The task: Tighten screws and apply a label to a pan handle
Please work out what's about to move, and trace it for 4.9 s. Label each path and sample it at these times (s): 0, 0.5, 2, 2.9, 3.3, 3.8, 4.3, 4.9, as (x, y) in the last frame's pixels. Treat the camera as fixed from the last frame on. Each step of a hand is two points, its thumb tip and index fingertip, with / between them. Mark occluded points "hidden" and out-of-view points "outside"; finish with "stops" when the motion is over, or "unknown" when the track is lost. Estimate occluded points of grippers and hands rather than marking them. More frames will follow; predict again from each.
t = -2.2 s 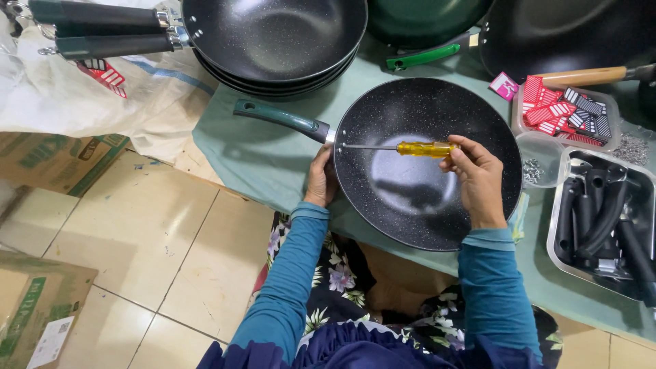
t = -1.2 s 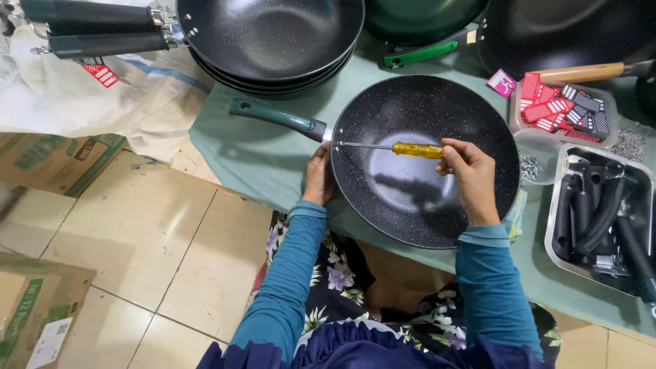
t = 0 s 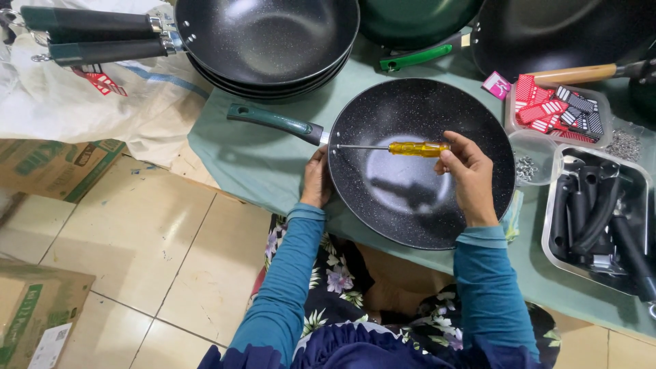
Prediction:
yellow-handled screwdriver: (403, 149) (404, 147) (403, 148) (493, 178) (613, 272) (595, 276) (553, 265) (554, 269)
left hand: (333, 151)/(334, 151) (333, 150)/(334, 149) (334, 145)/(333, 146) (427, 172)/(437, 160) (572, 272)/(583, 255) (566, 280)/(576, 267) (450, 277)/(457, 277) (413, 261)/(410, 252)
right hand: (441, 153)/(444, 134) (440, 153)/(442, 137) (437, 142)/(439, 135) (505, 180)/(510, 170) (616, 298)/(627, 297) (563, 286)/(583, 289) (536, 263)/(541, 258) (489, 212)/(491, 198)

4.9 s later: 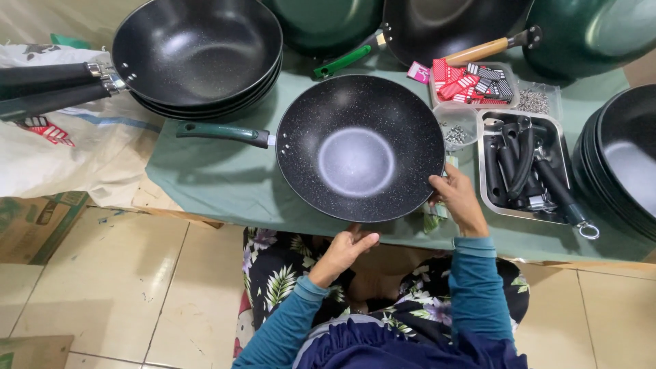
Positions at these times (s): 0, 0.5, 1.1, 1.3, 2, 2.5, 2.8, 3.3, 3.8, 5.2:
speckled black wok with dark green handle: (360, 149) (367, 148) (379, 146) (381, 146) (397, 161) (388, 156) (377, 152) (356, 148) (356, 143) (362, 121)
left hand: (375, 237)/(373, 232) (379, 235)/(375, 233) (403, 219)/(396, 232) (385, 223)/(379, 226) (347, 232)/(343, 226) (349, 212)/(333, 202) (349, 214)/(329, 205) (301, 208)/(296, 195) (285, 170)/(285, 164) (444, 187)/(454, 168)
right hand: (430, 177)/(430, 165) (430, 208)/(436, 192) (408, 219)/(422, 203) (409, 218)/(410, 217) (464, 169)/(463, 170) (446, 203)/(455, 188) (420, 213)/(440, 188) (419, 184)/(428, 171) (414, 180)/(414, 171) (480, 159)/(481, 142)

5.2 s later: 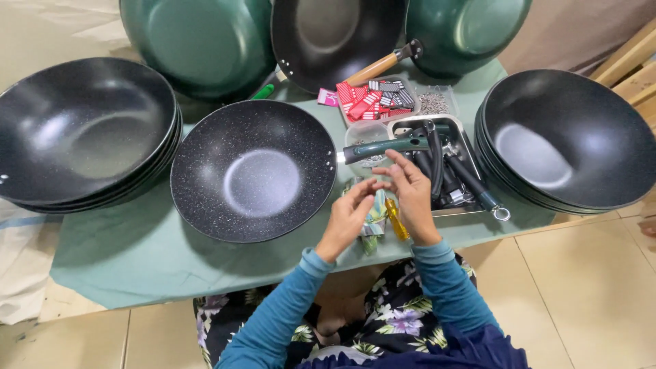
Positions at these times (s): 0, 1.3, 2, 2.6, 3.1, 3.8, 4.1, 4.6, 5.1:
red and white label tag: hidden hidden hidden hidden hidden (368, 129) (379, 143) (390, 153) (391, 153)
small metal ball chain: hidden hidden hidden hidden hidden hidden hidden (426, 141) (402, 154)
left hand: (371, 199)/(375, 179) (348, 134)/(348, 134) (344, 130)/(345, 129) (347, 131)/(348, 130) (348, 136)/(348, 126) (354, 142)/(363, 125) (362, 152)/(374, 134) (371, 163)/(388, 149) (403, 162)/(401, 161)
right hand: (394, 165)/(391, 149) (355, 140)/(354, 129) (392, 132)/(377, 120) (406, 138)/(407, 136) (408, 143)/(408, 140) (414, 141)/(410, 129) (420, 127)/(426, 109) (430, 126)/(431, 110) (405, 138)/(407, 121)

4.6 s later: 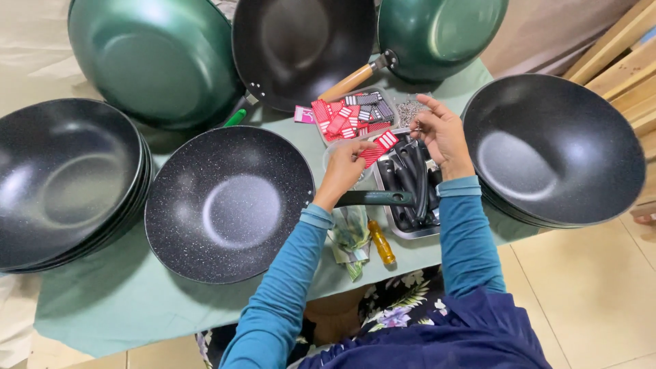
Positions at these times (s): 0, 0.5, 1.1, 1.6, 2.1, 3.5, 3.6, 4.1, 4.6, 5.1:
speckled black wok with dark green handle: (230, 205) (230, 205) (230, 205) (236, 204) (242, 205) (247, 194) stops
red and white label tag: (378, 148) (380, 147) (381, 147) (375, 166) (377, 212) (371, 300) (364, 297) (363, 295) (365, 295) (363, 308)
small metal ball chain: (415, 131) (391, 147) hidden hidden hidden hidden hidden hidden hidden (374, 286)
left hand: (360, 159)/(376, 143) (393, 155)/(391, 155) (381, 159)/(380, 158) (375, 178)/(374, 174) (369, 225)/(370, 222) (349, 302)/(365, 273) (355, 300)/(366, 269) (355, 286)/(359, 285) (356, 289)/(361, 280) (356, 282)/(366, 267)
right hand: (418, 116)/(419, 98) (393, 131)/(394, 112) (431, 103)/(431, 89) (390, 184)/(386, 187) (389, 254)/(379, 248) (405, 290)/(396, 276) (383, 293)/(376, 280) (374, 292)/(369, 283) (379, 290)/(373, 280) (378, 286)/(375, 273)

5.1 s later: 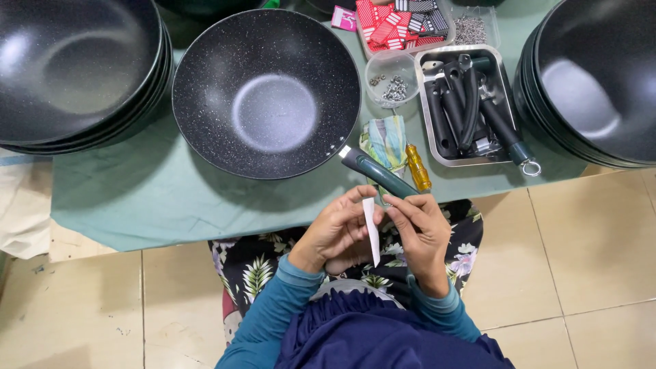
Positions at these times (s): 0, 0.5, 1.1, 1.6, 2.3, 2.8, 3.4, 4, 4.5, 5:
red and white label tag: (372, 230) (378, 237) (379, 237) (378, 236) (376, 233) (377, 233) (380, 218) (380, 226) (383, 236) (397, 231)
small metal ball chain: (388, 207) (383, 208) (382, 207) (382, 205) (381, 204) hidden hidden hidden (388, 212) (398, 226)
left hand: (368, 204)/(378, 191) (379, 212)/(390, 203) (378, 209)/(391, 203) (380, 205)/(387, 203) (376, 199)/(385, 194) (371, 200)/(378, 197) (374, 205)/(381, 200) (375, 206)/(379, 204) (382, 211)/(384, 211) (390, 223)/(391, 223)
right hand: (393, 207)/(391, 194) (390, 209)/(390, 198) (391, 209)/(390, 198) (390, 204)/(389, 193) (387, 202)/(388, 196) (379, 208)/(381, 204) (386, 205)/(387, 200) (383, 207)/(385, 202) (381, 215)/(390, 209) (404, 230)/(402, 228)

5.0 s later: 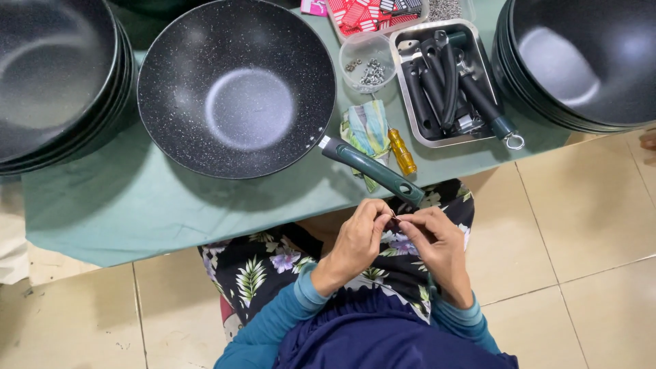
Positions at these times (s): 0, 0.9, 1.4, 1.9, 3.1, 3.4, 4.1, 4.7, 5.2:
red and white label tag: (395, 222) (389, 221) (391, 224) (389, 224) (402, 194) (400, 195) (406, 197) hidden hidden
small metal ball chain: (395, 217) (392, 209) (393, 213) (394, 217) (405, 188) (403, 190) hidden hidden hidden
left hand: (387, 215)/(387, 215) (382, 213)/(380, 214) (386, 219)/(384, 217) (386, 217)/(385, 217) (399, 187)/(397, 186) (399, 187)/(397, 184) (408, 187)/(405, 184) (425, 187)/(421, 183) (417, 192)/(415, 189)
right hand: (401, 220)/(400, 218) (412, 197)/(407, 190) (416, 185)/(416, 172) (403, 197)/(430, 167) (410, 177)/(427, 148) (411, 185)/(425, 152) (417, 207)/(415, 152) (418, 201)/(415, 151) (416, 195)/(410, 151)

